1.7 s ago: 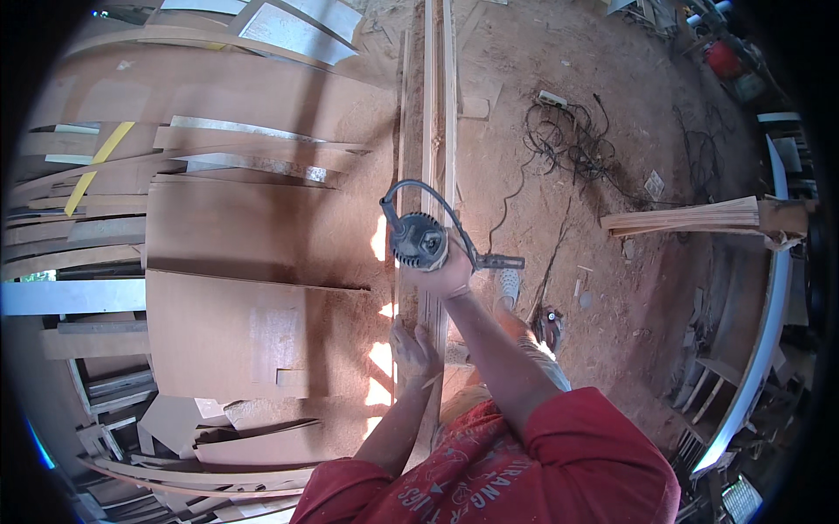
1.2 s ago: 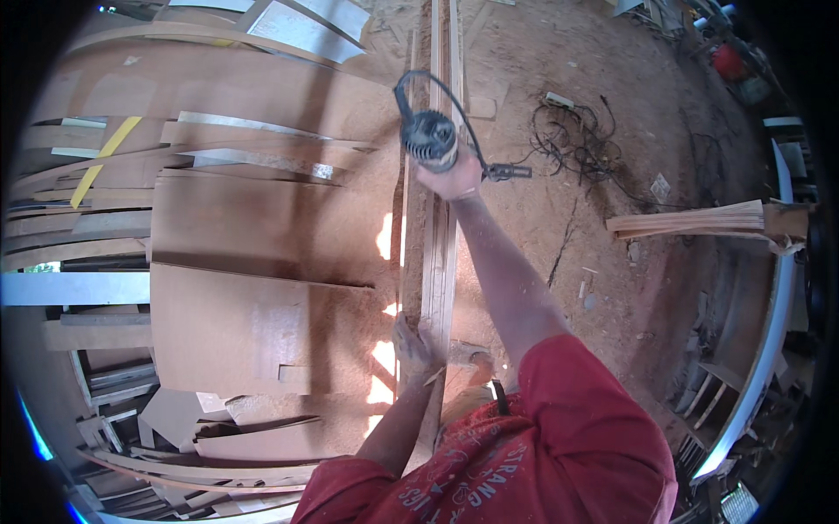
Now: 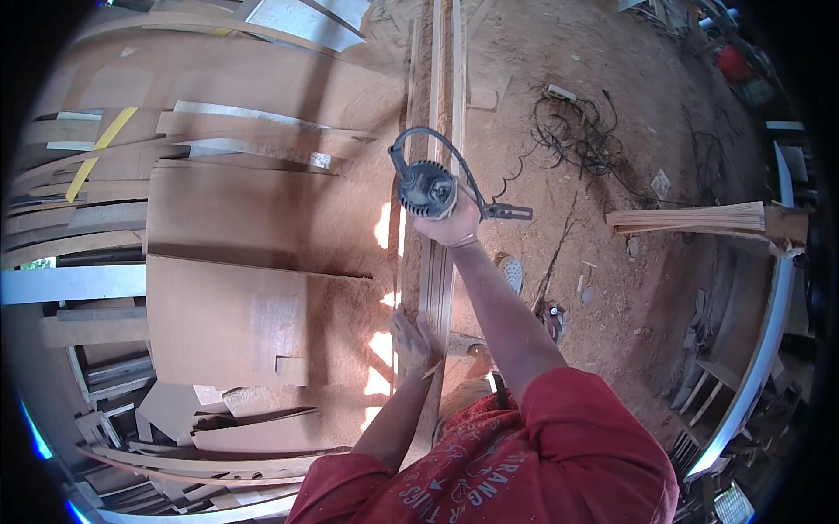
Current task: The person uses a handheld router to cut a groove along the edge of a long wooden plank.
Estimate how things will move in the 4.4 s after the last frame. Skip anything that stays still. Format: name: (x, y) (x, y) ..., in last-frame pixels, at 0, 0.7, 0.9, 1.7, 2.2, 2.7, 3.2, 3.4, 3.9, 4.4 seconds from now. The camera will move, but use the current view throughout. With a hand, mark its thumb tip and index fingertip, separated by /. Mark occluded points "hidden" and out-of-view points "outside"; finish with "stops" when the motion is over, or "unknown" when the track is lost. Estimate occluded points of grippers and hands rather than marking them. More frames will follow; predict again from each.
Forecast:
handheld corded router: (429, 193) (442, 100) (426, 189) (440, 120) (443, 37) (443, 154) (438, 186) (488, 208) (561, 261) (555, 263)
long grooved wooden plank: (444, 147) (448, 206) (438, 147) (443, 205) (446, 166) (450, 117) (447, 120) (451, 123) stops
left hand: (422, 316)/(403, 305) (426, 315)/(405, 304) (423, 317)/(401, 306) (435, 323)/(416, 308) (432, 318)/(417, 304) (428, 316)/(407, 304) (438, 311)/(404, 293) (456, 321)/(419, 285) (463, 348)/(430, 309) (451, 371)/(417, 333)
right hand: (411, 205)/(428, 179) (417, 129)/(441, 109) (403, 204)/(430, 178) (417, 135)/(437, 109) (416, 61)/(438, 48) (420, 165)/(438, 139) (413, 215)/(437, 192) (452, 232)/(474, 210) (528, 278)/(541, 262) (522, 282)/(534, 264)

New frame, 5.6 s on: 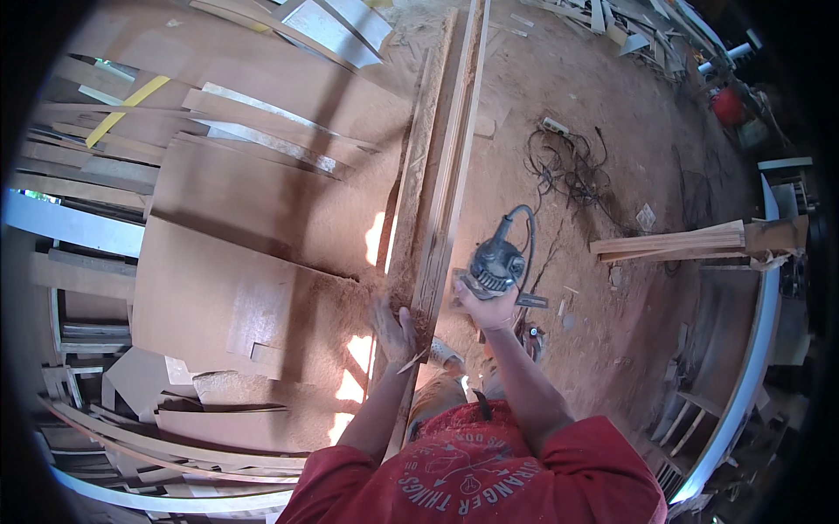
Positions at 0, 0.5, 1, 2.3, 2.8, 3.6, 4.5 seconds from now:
handheld corded router: (496, 267) (434, 269) (431, 260) (424, 239) (423, 218) (422, 177) (412, 228)
long grooved wooden plank: (454, 164) (453, 160) (458, 161) (449, 167) (448, 162) (449, 142) (444, 159)
left hand: (408, 311)/(386, 291) (393, 315)/(380, 299) (400, 317)/(388, 299) (401, 315)/(382, 298) (390, 317)/(380, 296) stops
right hand: (456, 283)/(470, 265) (404, 286)/(421, 271) (404, 271)/(426, 253) (400, 253)/(423, 230) (400, 238)/(426, 220) (404, 204)/(431, 180) (395, 238)/(425, 207)

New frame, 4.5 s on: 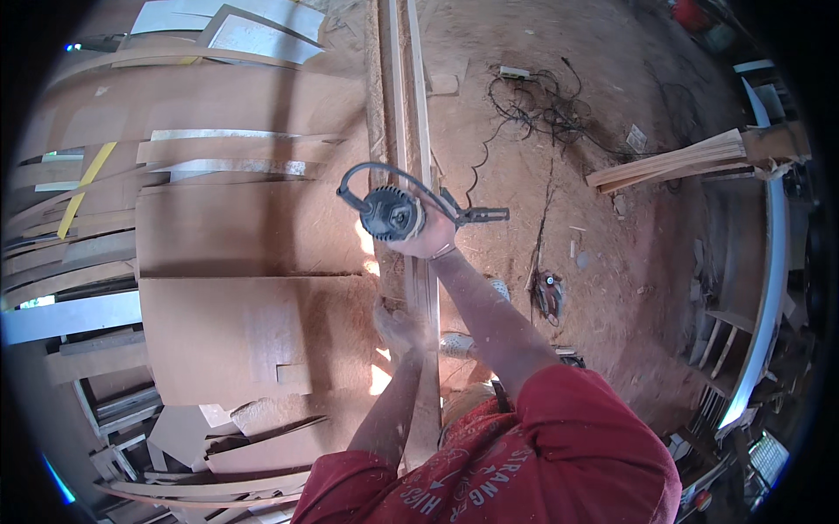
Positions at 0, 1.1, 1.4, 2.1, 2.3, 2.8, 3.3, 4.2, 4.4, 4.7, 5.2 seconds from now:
handheld corded router: (393, 216) (398, 254) (401, 264) (405, 276) (401, 252) (405, 276) (401, 232) (403, 228) (400, 258) (400, 284) (394, 221)
long grooved wooden plank: (410, 131) (409, 143) (410, 147) (416, 172) (413, 162) (414, 164) (414, 156) (415, 157) (412, 162) (412, 171) (412, 152)
left hand: (395, 305)/(380, 294) (391, 304)/(385, 286) (390, 313)/(388, 296) (415, 337)/(410, 327) (414, 337)/(411, 324) (414, 332)/(412, 321) (414, 329)/(409, 317) stops
right hand: (378, 231)/(401, 191) (381, 283)/(404, 258) (384, 293)/(405, 273) (384, 297)/(403, 267) (380, 278)/(397, 245) (383, 296)/(407, 268) (382, 261)/(403, 229) (383, 259)/(403, 225) (381, 287)/(401, 257) (388, 302)/(405, 268) (380, 252)/(399, 216)

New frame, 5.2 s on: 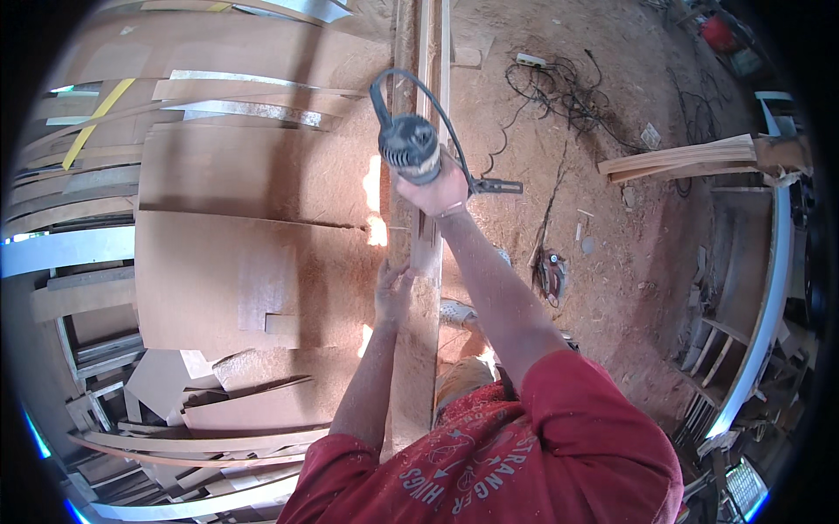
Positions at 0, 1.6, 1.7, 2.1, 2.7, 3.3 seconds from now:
handheld corded router: (412, 149) (407, 214) (407, 221) (418, 156) (431, 9) (426, 75)
long grooved wooden plank: (434, 98) (433, 118) (431, 118) (435, 96) (439, 123) (433, 150)
left hand: (412, 271)/(410, 264) (412, 275)/(411, 268) (412, 275)/(411, 268) (412, 272)/(410, 264) (416, 289)/(415, 284) (416, 287)/(414, 284)
right hand: (394, 177)/(417, 147) (392, 224)/(413, 191) (394, 226)/(413, 194) (401, 172)/(421, 138) (408, 31)/(429, 15) (399, 92)/(418, 69)

